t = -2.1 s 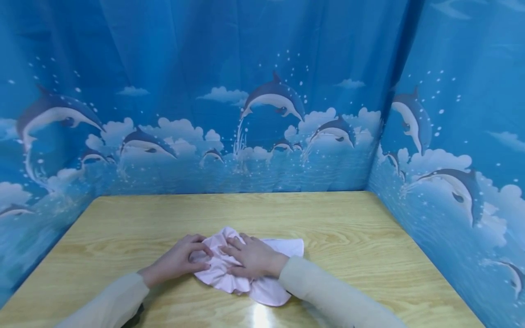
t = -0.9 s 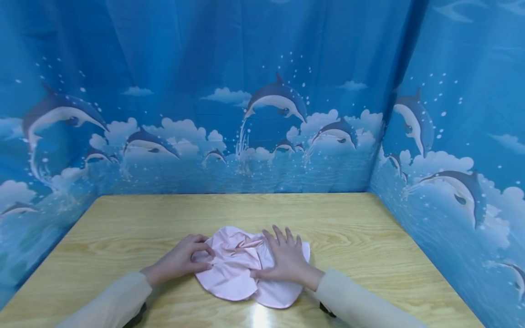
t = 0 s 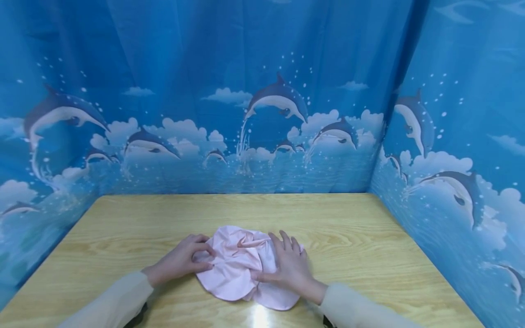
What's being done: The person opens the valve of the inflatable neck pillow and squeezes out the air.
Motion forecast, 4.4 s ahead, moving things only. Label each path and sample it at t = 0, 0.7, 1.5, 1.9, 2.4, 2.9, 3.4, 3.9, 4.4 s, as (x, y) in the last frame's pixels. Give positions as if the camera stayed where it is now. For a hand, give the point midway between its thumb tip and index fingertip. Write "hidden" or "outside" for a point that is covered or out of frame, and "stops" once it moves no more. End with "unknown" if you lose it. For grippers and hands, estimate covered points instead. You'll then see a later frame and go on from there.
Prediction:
right hand: (261, 254) (249, 261) (246, 259) (240, 260) (240, 256) (240, 252) (234, 259) stops

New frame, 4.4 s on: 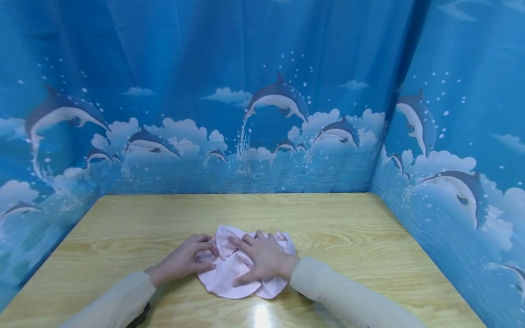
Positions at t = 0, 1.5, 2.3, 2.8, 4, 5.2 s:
right hand: (230, 259) (231, 255) (232, 256) (234, 254) (225, 245) (227, 249)

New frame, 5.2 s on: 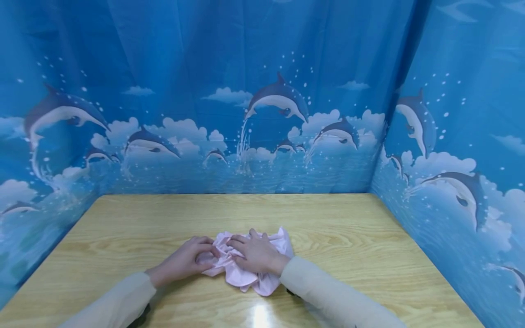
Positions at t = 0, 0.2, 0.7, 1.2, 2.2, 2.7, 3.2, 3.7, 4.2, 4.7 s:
right hand: (227, 249) (226, 248) (223, 258) (223, 261) (222, 261) (223, 265) (223, 261) (224, 259) (227, 260) (236, 261)

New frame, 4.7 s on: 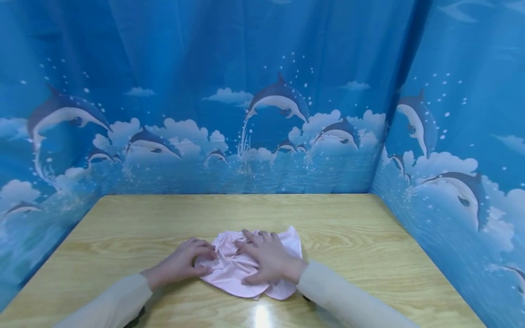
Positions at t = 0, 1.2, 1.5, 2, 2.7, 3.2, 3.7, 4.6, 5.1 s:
right hand: (237, 261) (256, 258) (254, 258) (247, 254) (234, 259) (234, 256) (235, 255) (242, 251) (258, 245)

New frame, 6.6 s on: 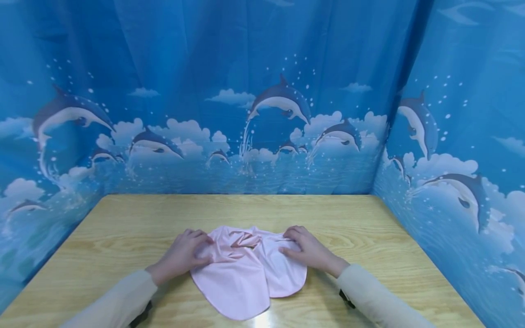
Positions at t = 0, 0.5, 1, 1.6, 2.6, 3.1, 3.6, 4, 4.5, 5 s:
left hand: (212, 252) (209, 249) (203, 245) (203, 242) (222, 265) (210, 270) (211, 269) (220, 271) (219, 268) (219, 267)
right hand: (281, 245) (285, 243) (288, 240) (287, 236) (275, 257) (284, 262) (285, 254) (284, 242) (286, 230) (289, 221)

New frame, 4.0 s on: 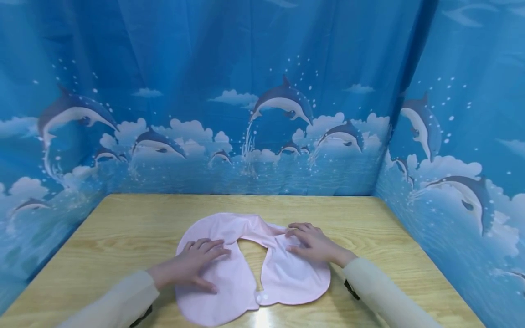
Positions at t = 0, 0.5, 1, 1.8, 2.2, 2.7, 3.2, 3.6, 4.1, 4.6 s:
left hand: (222, 271) (221, 268) (221, 267) (214, 249) (212, 248) (219, 255) (215, 247) (212, 244) (207, 243) (213, 256)
right hand: (286, 243) (288, 231) (291, 222) (284, 238) (286, 239) (284, 236) (279, 227) (278, 227) (284, 232) (279, 246)

